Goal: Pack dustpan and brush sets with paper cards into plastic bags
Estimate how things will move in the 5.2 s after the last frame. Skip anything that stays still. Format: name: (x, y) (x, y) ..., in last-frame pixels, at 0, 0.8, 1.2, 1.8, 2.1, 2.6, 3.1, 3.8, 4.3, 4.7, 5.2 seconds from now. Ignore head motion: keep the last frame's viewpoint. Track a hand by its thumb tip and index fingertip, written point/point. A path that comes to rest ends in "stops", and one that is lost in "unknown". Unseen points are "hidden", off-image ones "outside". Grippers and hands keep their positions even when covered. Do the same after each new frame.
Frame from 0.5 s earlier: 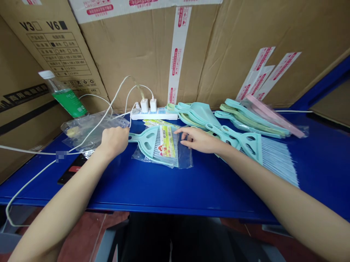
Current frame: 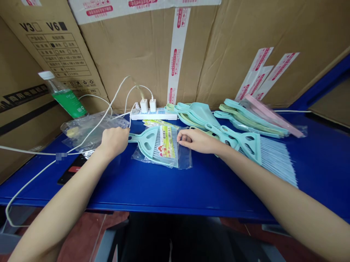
right hand: (179, 142)/(179, 144) (174, 156)/(181, 148) (174, 158)/(180, 148) (174, 159)/(179, 149) (172, 159)/(179, 149) (174, 162)/(179, 149) (173, 161)/(179, 149) (172, 160)/(179, 148) stops

